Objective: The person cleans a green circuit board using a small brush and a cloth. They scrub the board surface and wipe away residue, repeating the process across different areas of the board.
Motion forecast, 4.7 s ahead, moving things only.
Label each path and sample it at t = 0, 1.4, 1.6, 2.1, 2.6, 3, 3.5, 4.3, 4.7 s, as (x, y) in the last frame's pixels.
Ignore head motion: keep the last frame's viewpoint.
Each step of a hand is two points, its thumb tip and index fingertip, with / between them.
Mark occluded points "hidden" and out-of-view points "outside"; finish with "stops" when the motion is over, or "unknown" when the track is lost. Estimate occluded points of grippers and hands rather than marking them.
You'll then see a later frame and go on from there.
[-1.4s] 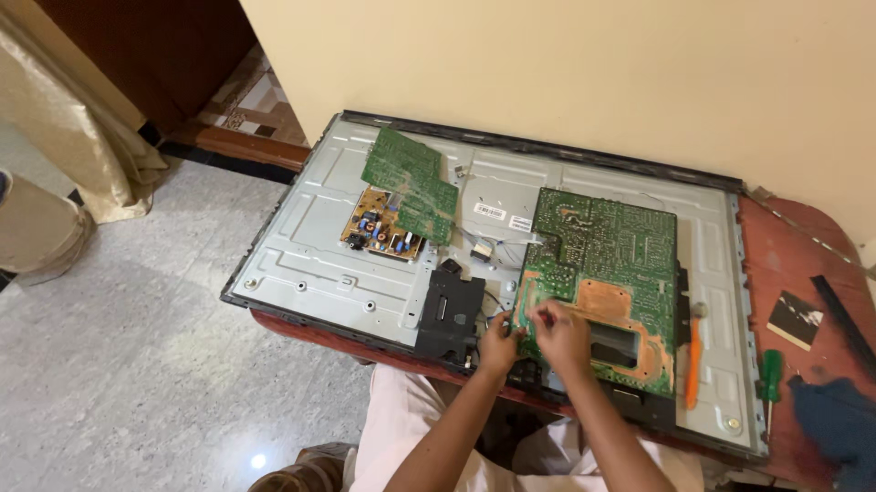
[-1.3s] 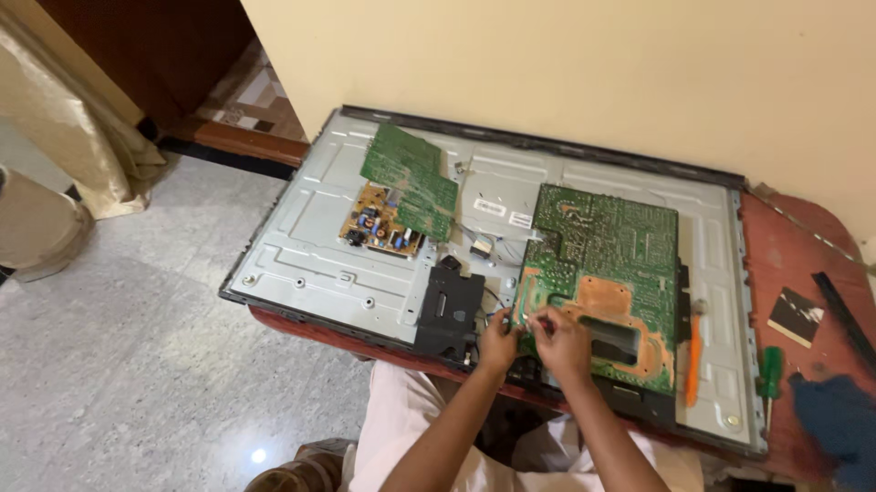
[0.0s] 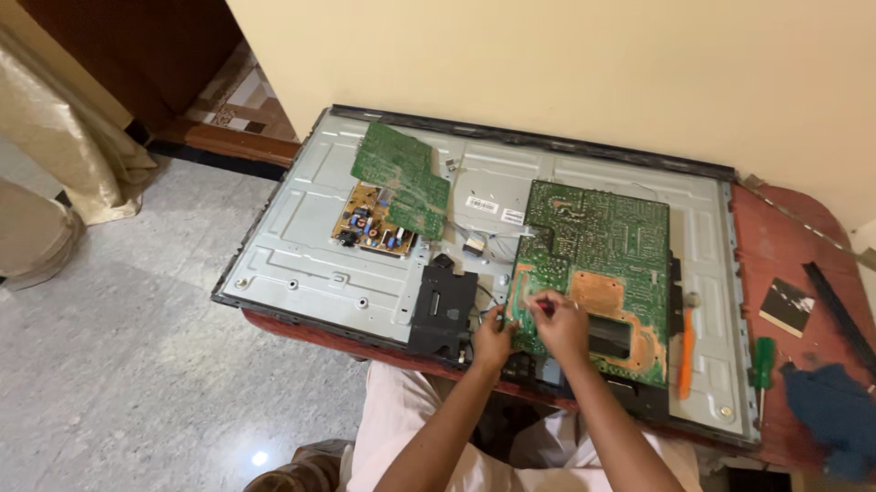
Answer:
orange toothbrush: (687, 348) (687, 348) (687, 348) (687, 348) (687, 348) (687, 348) (687, 348) (538, 307) (519, 309)
thin red and black pen-like tool: (545, 305) (547, 280) (542, 300) (538, 301) (540, 308) (537, 321) (711, 331) hidden hidden
large green circuit board with copper patch: (591, 282) (594, 282) (595, 281) (593, 279) (593, 281) (592, 282) (561, 278) (583, 279) (585, 279)
left hand: (517, 325)/(512, 310) (519, 327)/(511, 309) (519, 324)/(514, 309) (517, 324)/(512, 308) (517, 327)/(511, 311) (516, 324)/(510, 306) (494, 327)/(487, 314) (471, 301)/(490, 303) (469, 302)/(483, 299)
right hand: (530, 303)/(534, 303) (531, 282)/(535, 283) (530, 292)/(531, 291) (523, 296)/(529, 297) (525, 306)/(531, 304) (522, 314)/(527, 313) (707, 335)/(698, 327) (542, 349)/(548, 318) (533, 338)/(530, 314)

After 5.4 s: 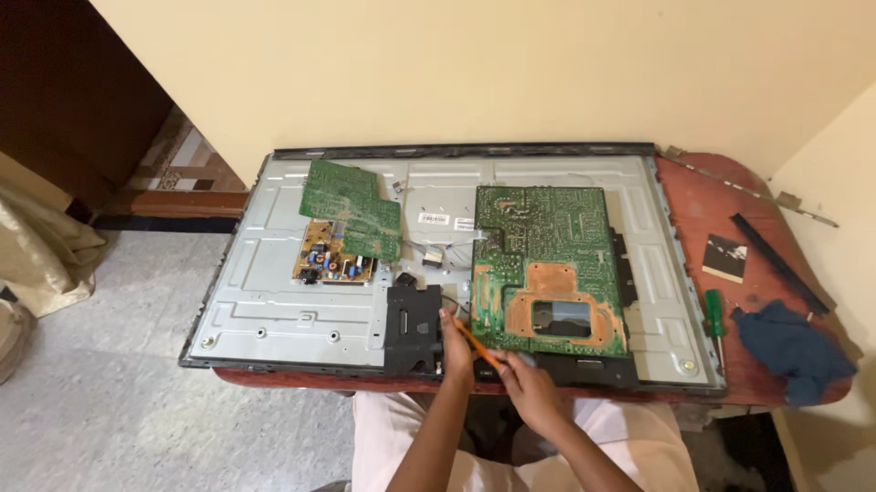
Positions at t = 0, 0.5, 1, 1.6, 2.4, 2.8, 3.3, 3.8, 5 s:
orange toothbrush: (482, 350) (526, 303) (656, 254) (646, 299) stops
thin red and black pen-like tool: hidden hidden hidden hidden (516, 304) (515, 311) (511, 311) (511, 308) (529, 287)
left hand: (443, 312)/(458, 304) (446, 315)/(461, 307) (478, 327)/(481, 313) (478, 324)/(483, 313) stops
right hand: (510, 362)/(502, 344) (536, 334)/(534, 314) (662, 294)/(668, 280) (687, 293)/(677, 281) (495, 305)/(495, 301) (495, 312)/(497, 309) (491, 309)/(494, 307) (494, 315)/(500, 311) (514, 291)/(505, 295)

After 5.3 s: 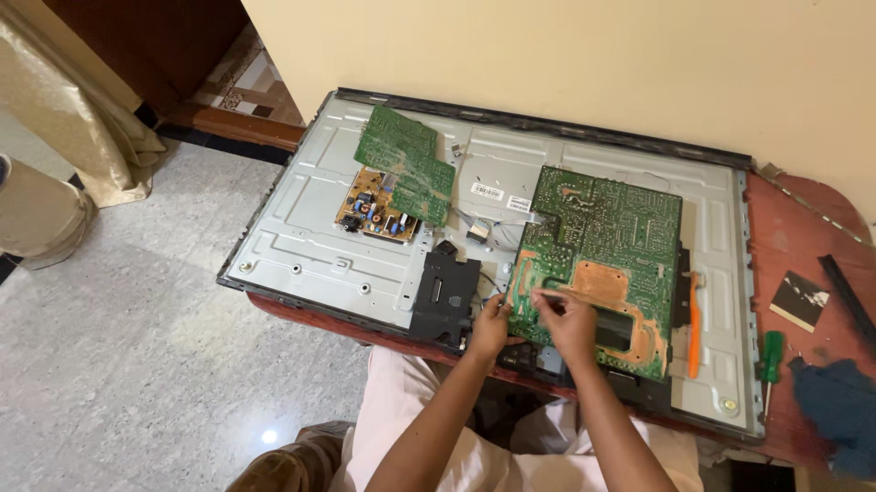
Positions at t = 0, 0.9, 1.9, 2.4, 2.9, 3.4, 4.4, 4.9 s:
thin red and black pen-like tool: (553, 299) (558, 314) (545, 290) (539, 293) (540, 300) (550, 298) (573, 296) (564, 293)
right hand: (535, 298)/(535, 292) (531, 305)/(534, 304) (524, 291)/(528, 291) (517, 291)/(523, 290) (518, 296)/(520, 292) (530, 296)/(534, 295) (549, 292)/(546, 283) (543, 291)/(541, 280)

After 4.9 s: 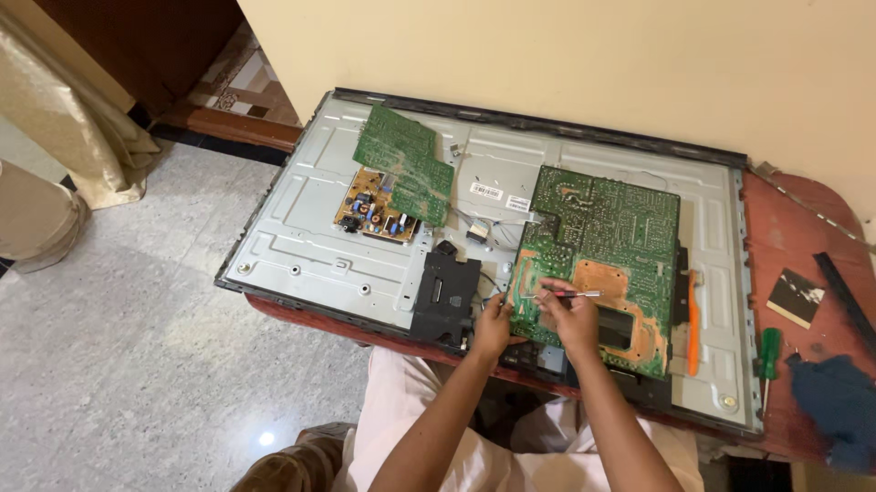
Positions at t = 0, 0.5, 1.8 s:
right hand: (544, 292)/(542, 281) (543, 298)/(542, 294) (537, 305)/(534, 298)

